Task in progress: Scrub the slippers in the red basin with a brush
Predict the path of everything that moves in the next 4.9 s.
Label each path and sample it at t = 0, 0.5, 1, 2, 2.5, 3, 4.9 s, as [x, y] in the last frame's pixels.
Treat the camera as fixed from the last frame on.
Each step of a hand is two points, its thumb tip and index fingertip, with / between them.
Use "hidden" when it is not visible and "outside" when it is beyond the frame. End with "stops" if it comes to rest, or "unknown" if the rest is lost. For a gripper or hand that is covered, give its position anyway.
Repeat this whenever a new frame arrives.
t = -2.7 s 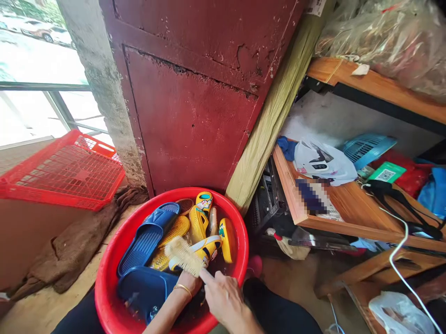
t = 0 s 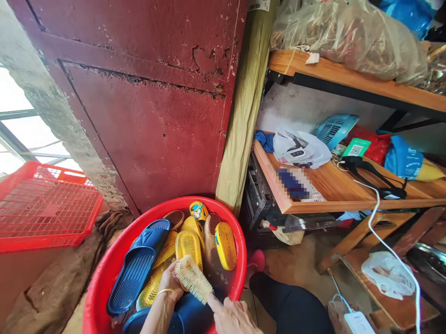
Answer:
scrub brush with blue handle: [196, 281] [210, 259] [235, 241] [235, 241] [230, 242] [228, 242] [197, 236]
yellow child's sandal with blue insole: [189, 250] [194, 238] [199, 227] [214, 231] stops
small yellow slide slipper: [226, 245] [226, 245] [226, 245] [225, 248] [211, 256] [191, 268] [180, 254]
right hand: [221, 306]/[211, 290] [226, 284]/[219, 275] [241, 272]/[235, 259] [241, 271]/[236, 258] [238, 264]/[234, 256] [235, 266]/[232, 257] [205, 254]/[199, 250]

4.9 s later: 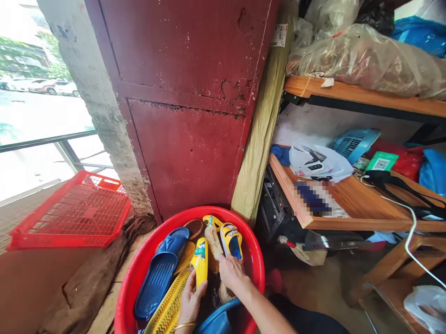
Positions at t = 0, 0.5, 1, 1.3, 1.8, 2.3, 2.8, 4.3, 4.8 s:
scrub brush with blue handle: [215, 246] [216, 244] [218, 243] [208, 257] [213, 259] [216, 259] hidden [213, 269] [215, 297]
left hand: [205, 279]/[199, 268] [206, 287]/[204, 275] [195, 292]/[207, 277] [195, 282]/[196, 270] [191, 285]/[190, 280] [193, 284]/[192, 272] [188, 274]/[185, 268] [200, 272]/[202, 267] [194, 272]/[196, 271]
right hand: [224, 264]/[217, 260] [226, 267]/[220, 257] [226, 264]/[220, 259] [230, 280]/[222, 274] [232, 278]/[227, 276] [235, 279]/[229, 278] unknown

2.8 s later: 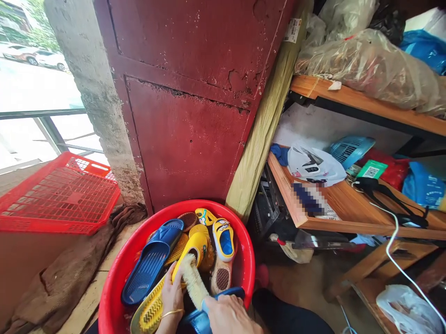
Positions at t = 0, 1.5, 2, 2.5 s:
scrub brush with blue handle: hidden [207, 263] [208, 291] [215, 276]
left hand: [181, 267]/[178, 262] [193, 266]/[195, 261] [187, 266]/[189, 264] [195, 267]/[195, 266]

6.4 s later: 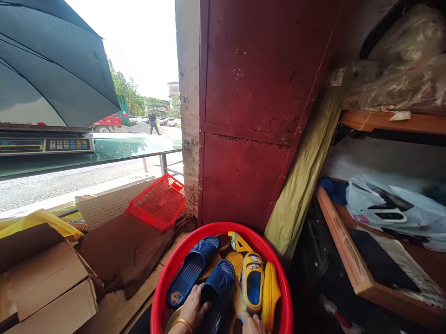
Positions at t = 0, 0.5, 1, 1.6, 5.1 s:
scrub brush with blue handle: hidden [240, 317] [232, 302] [222, 285] [232, 295]
blue slide slipper: [216, 295] [210, 311] [212, 310] [220, 305] [215, 311]
left hand: [208, 304]/[209, 287] [208, 295]/[210, 302] [207, 296]/[209, 292] [206, 295]/[207, 286] [213, 314]/[212, 301]

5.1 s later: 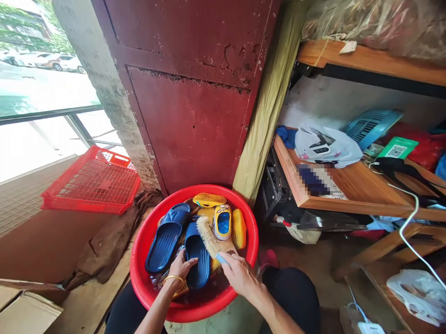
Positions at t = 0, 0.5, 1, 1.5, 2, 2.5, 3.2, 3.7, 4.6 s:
scrub brush with blue handle: [210, 240] [209, 250] [217, 269] [215, 226] [213, 223] [219, 227] [250, 214] [235, 217] [212, 244]
blue slide slipper: [197, 256] [198, 249] [200, 243] [202, 232] [207, 237] [220, 232] [237, 225] [233, 226] [233, 226]
large yellow slipper with textured sole: [176, 285] [176, 285] [176, 285] [176, 285] [176, 285] [176, 285] [176, 285] [205, 270] [189, 283]
right hand: [226, 264]/[218, 257] [227, 272]/[219, 265] [244, 283]/[238, 285] [235, 259]/[227, 245] [228, 242]/[222, 235] [233, 248]/[227, 242] [258, 234]/[254, 226] [245, 241]/[240, 230] [229, 263]/[226, 254]

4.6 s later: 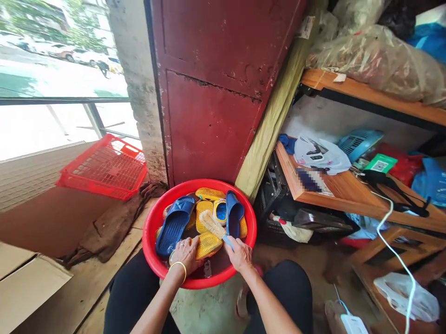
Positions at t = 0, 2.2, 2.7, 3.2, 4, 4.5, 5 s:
scrub brush with blue handle: [215, 227] [206, 208] [196, 229] [211, 220] [213, 221] [213, 218] [199, 219]
large yellow slipper with textured sole: [200, 248] hidden [202, 224] [198, 236] [206, 223] [202, 222] [202, 224]
right hand: [230, 244]/[227, 237] [218, 228]/[213, 219] [216, 246]/[210, 236] [222, 239]/[219, 231] [222, 237]/[218, 237] [222, 229]/[216, 228] [216, 240]/[211, 229]

